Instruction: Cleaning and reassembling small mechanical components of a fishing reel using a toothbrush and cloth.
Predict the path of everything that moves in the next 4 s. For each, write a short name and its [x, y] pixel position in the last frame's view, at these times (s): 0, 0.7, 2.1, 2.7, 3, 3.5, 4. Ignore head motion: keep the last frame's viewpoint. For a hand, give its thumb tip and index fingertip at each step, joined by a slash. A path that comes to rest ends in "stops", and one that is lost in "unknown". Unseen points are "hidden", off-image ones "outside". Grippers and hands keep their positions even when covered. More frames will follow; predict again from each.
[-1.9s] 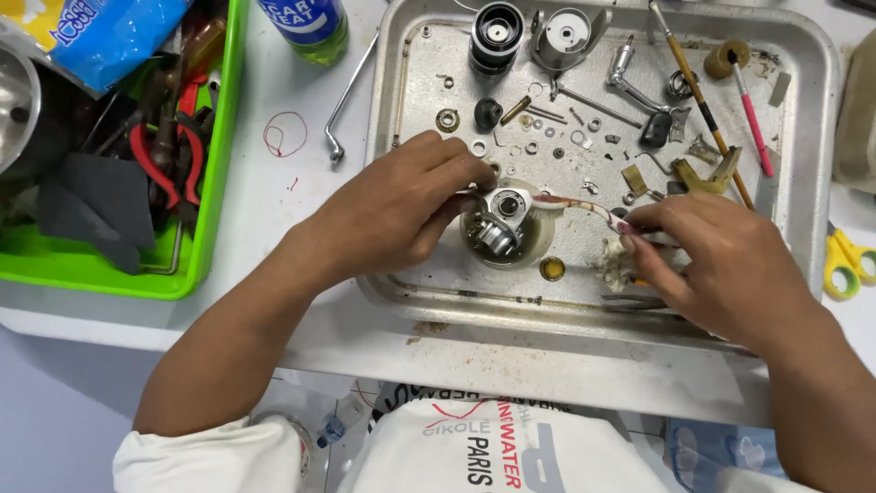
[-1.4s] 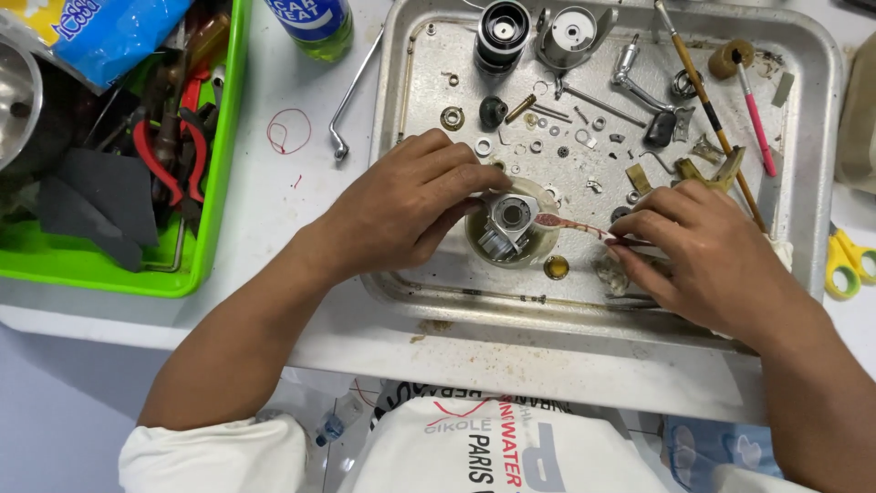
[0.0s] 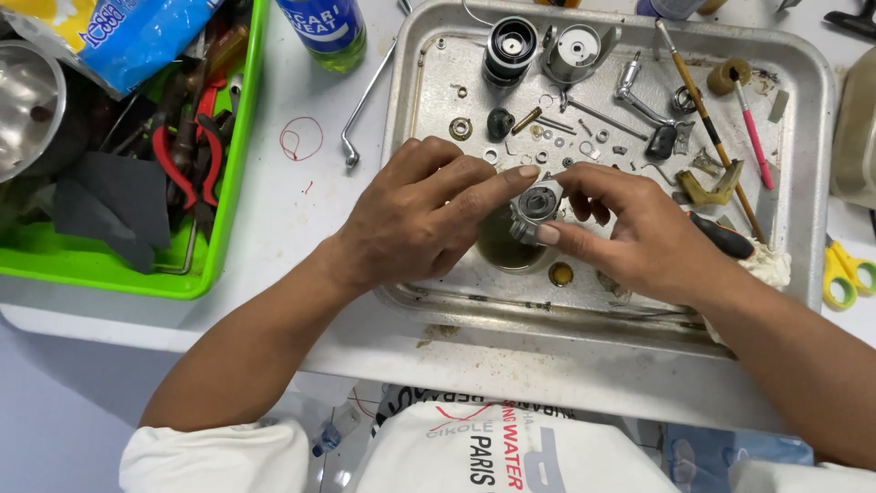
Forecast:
silver fishing reel body: [534, 208] [540, 202] [511, 243] [507, 240] [521, 229] [521, 214] [516, 214]
left hand: [474, 203]/[526, 172] [481, 237]/[496, 159] [458, 194]/[503, 190] [447, 187]/[488, 186] [476, 218]/[499, 172] [489, 221]/[495, 174] [504, 214]/[509, 186]
right hand: [544, 232]/[538, 195] [578, 187]/[589, 232] [561, 181]/[547, 208] [505, 291]/[518, 216] [523, 257]/[530, 203] [542, 261]/[544, 195] [529, 258]/[534, 185]

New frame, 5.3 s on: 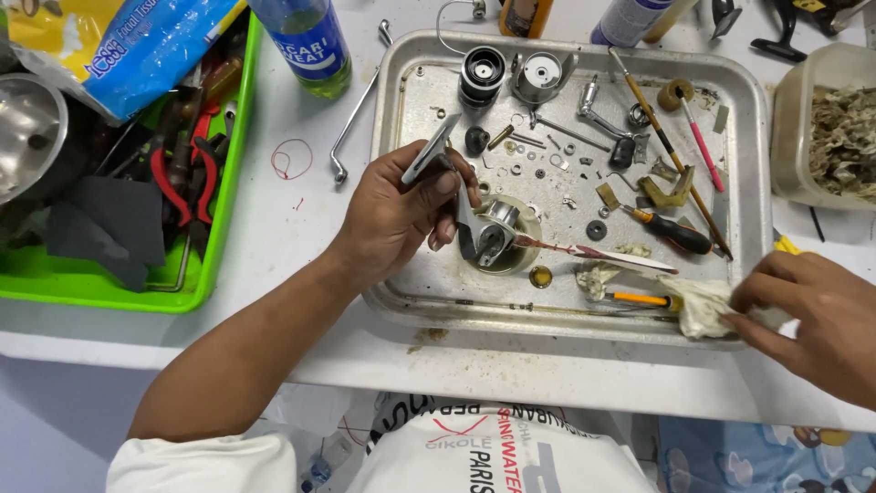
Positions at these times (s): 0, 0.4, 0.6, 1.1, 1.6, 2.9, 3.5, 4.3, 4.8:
silver fishing reel body: [479, 226] [511, 227] [491, 203] [494, 227] [482, 219] [522, 220] [535, 214] [512, 190] [504, 169]
stained white cloth: [705, 305] [612, 222] [522, 230] [605, 153] [523, 251] [528, 246] [541, 188] [539, 185] [520, 171]
left hand: [455, 181]/[465, 176] [499, 197]/[513, 189] [499, 184]/[517, 185] [477, 204]/[493, 200] [488, 217]/[500, 210] [487, 213]/[503, 188] [495, 219]/[518, 182] [495, 197]/[489, 159] [501, 200]/[478, 162]
right hand: [728, 322]/[743, 313] [655, 253]/[674, 222] [522, 247]/[529, 210] [598, 191]/[608, 165] [515, 267]/[515, 242] [524, 228]/[520, 209] [559, 212]/[560, 195] [537, 181]/[554, 190] [527, 199]/[517, 181]

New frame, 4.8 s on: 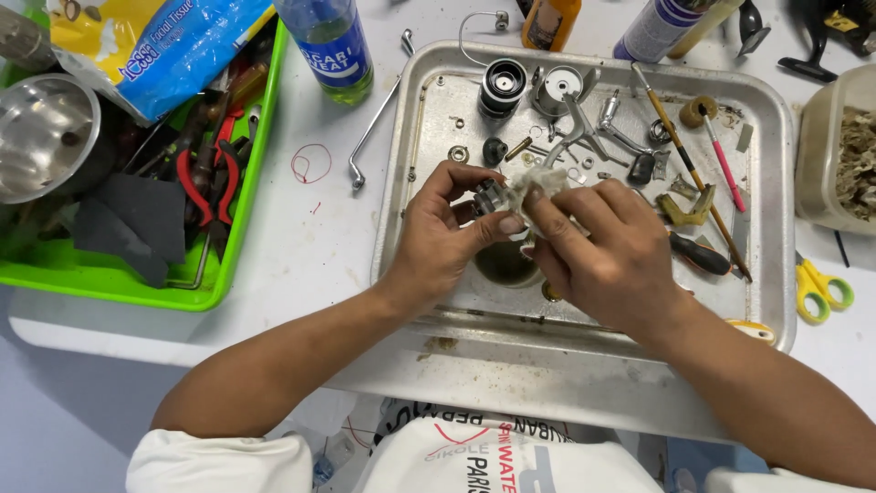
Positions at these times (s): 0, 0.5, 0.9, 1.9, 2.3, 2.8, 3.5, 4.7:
silver fishing reel body: [520, 185] [517, 181] [523, 191] [525, 200] [523, 201] [524, 208] [529, 215] [503, 174]
stained white cloth: [537, 189] [528, 200] [553, 209] [540, 228] [551, 210] [597, 229] [593, 238] [578, 215]
left hand: [516, 216]/[494, 177] [507, 208]/[480, 172] [511, 221]/[489, 179] [523, 247]/[493, 203] [523, 248]/[493, 202] [530, 256]/[502, 211] [537, 263]/[513, 222] [514, 218]/[482, 176]
right hand: [542, 216]/[533, 198] [527, 234]/[529, 223] [561, 226]/[554, 208] [551, 231]/[551, 212] [556, 213]/[556, 205] [549, 216]/[552, 205] [549, 221]/[555, 213] [569, 209]/[572, 200]

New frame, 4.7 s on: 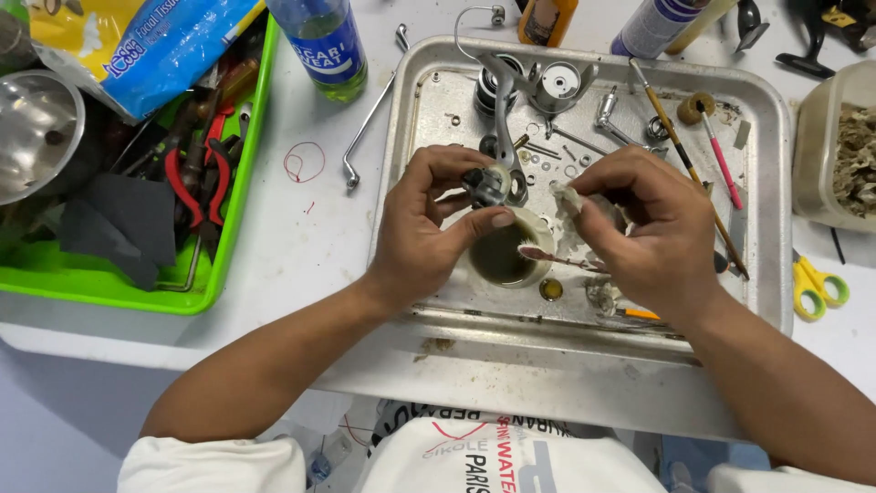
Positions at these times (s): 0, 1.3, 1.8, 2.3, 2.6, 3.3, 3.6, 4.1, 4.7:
silver fishing reel body: [498, 171] [525, 209] [526, 207] [520, 199] [537, 217] [533, 217] [537, 227] [520, 199] [505, 179]
stained white cloth: [575, 212] [560, 223] [542, 227] [539, 228] [599, 224] [563, 216] [584, 160] [549, 234] [551, 233]
left hand: [510, 216]/[478, 173] [531, 250]/[503, 210] [527, 247]/[503, 211] [522, 238]/[496, 199] [516, 242]/[509, 196] [501, 232]/[502, 194] [508, 238]/[503, 205] [486, 215]/[484, 181] [474, 199]/[463, 176]
right hand: [566, 206]/[569, 197] [545, 217]/[548, 206] [543, 242]/[546, 237] [546, 237]/[542, 224] [590, 195]/[596, 184] [581, 193]/[585, 169] [587, 178]/[575, 151] [567, 226]/[569, 189] [568, 233]/[565, 212]

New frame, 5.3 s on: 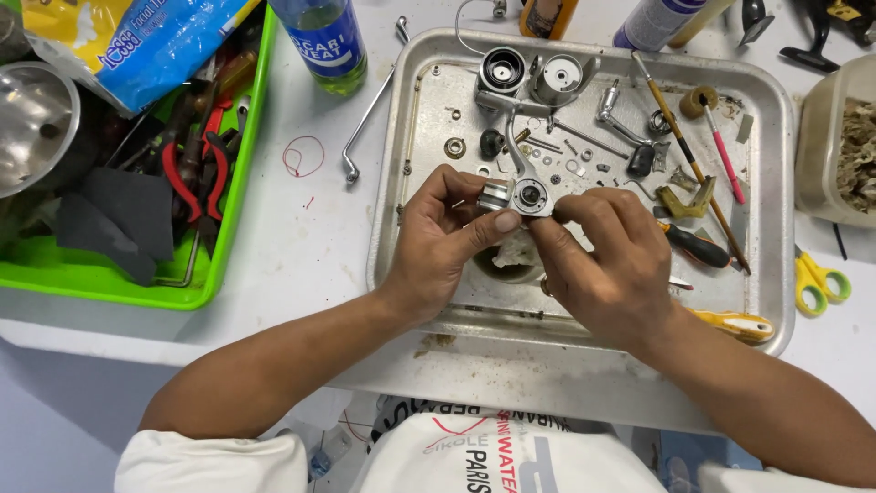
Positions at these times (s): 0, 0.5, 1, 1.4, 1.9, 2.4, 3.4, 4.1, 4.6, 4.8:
silver fishing reel body: [526, 192] [529, 196] [515, 174] [505, 161] [524, 187] [536, 204] [521, 204] [527, 265] [516, 215] [519, 219]
stained white cloth: [519, 248] [519, 251] [518, 229] [576, 198] [580, 220] [581, 243] [562, 251] [575, 234] [594, 242] [580, 245]
left hand: [510, 221]/[484, 197] [509, 215]/[484, 204] [489, 204]/[469, 187] [481, 195]/[460, 177] [496, 217]/[476, 194] [510, 229]/[497, 209] [517, 240]/[489, 164] [534, 291]/[537, 244] [518, 253]/[502, 171] [521, 257]/[506, 187]
right hand: [538, 223]/[544, 221] [536, 225]/[545, 231] [526, 249]/[546, 211] [595, 216]/[587, 195] [573, 223]/[591, 195] [541, 250]/[553, 223] [547, 246]/[581, 222] [560, 258]/[564, 227] [568, 261]/[590, 212] [563, 254]/[563, 231]

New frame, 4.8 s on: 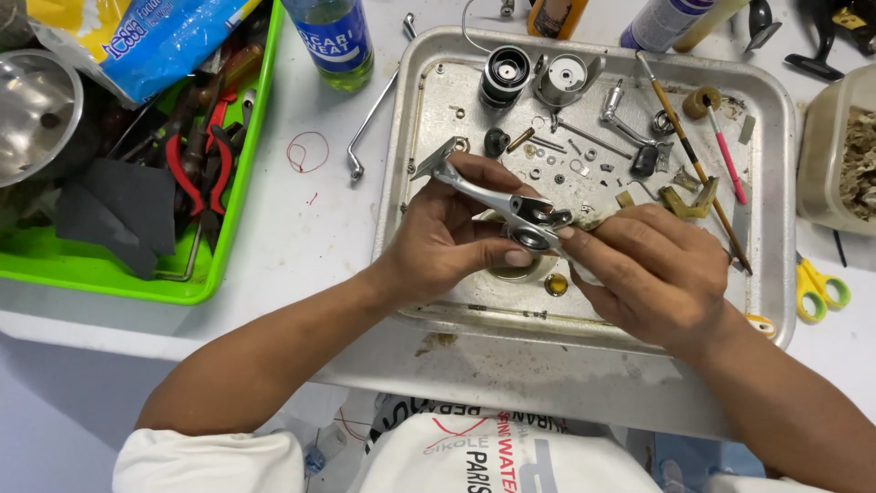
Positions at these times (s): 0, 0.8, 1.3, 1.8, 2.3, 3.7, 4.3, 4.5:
silver fishing reel body: [523, 219] [525, 260] [528, 263] [532, 247] [538, 244] [543, 249] [549, 243] [540, 232]
stained white cloth: [583, 246] [587, 260] [586, 265] [592, 278] [604, 270] [596, 258] [594, 238] [608, 209]
left hand: [524, 257]/[510, 187] [509, 293]/[551, 185] [514, 290]/[564, 193] [510, 252]/[551, 167] [511, 258]/[537, 164] [520, 266]/[534, 169] [530, 275]/[530, 148] [526, 271]/[512, 134]
right hand: [566, 255]/[567, 232] [575, 274]/[568, 261] [562, 277]/[559, 254] [554, 289]/[584, 262] [564, 278]/[581, 251] [570, 271]/[571, 256] [583, 249]/[574, 228] [604, 222]/[597, 206]

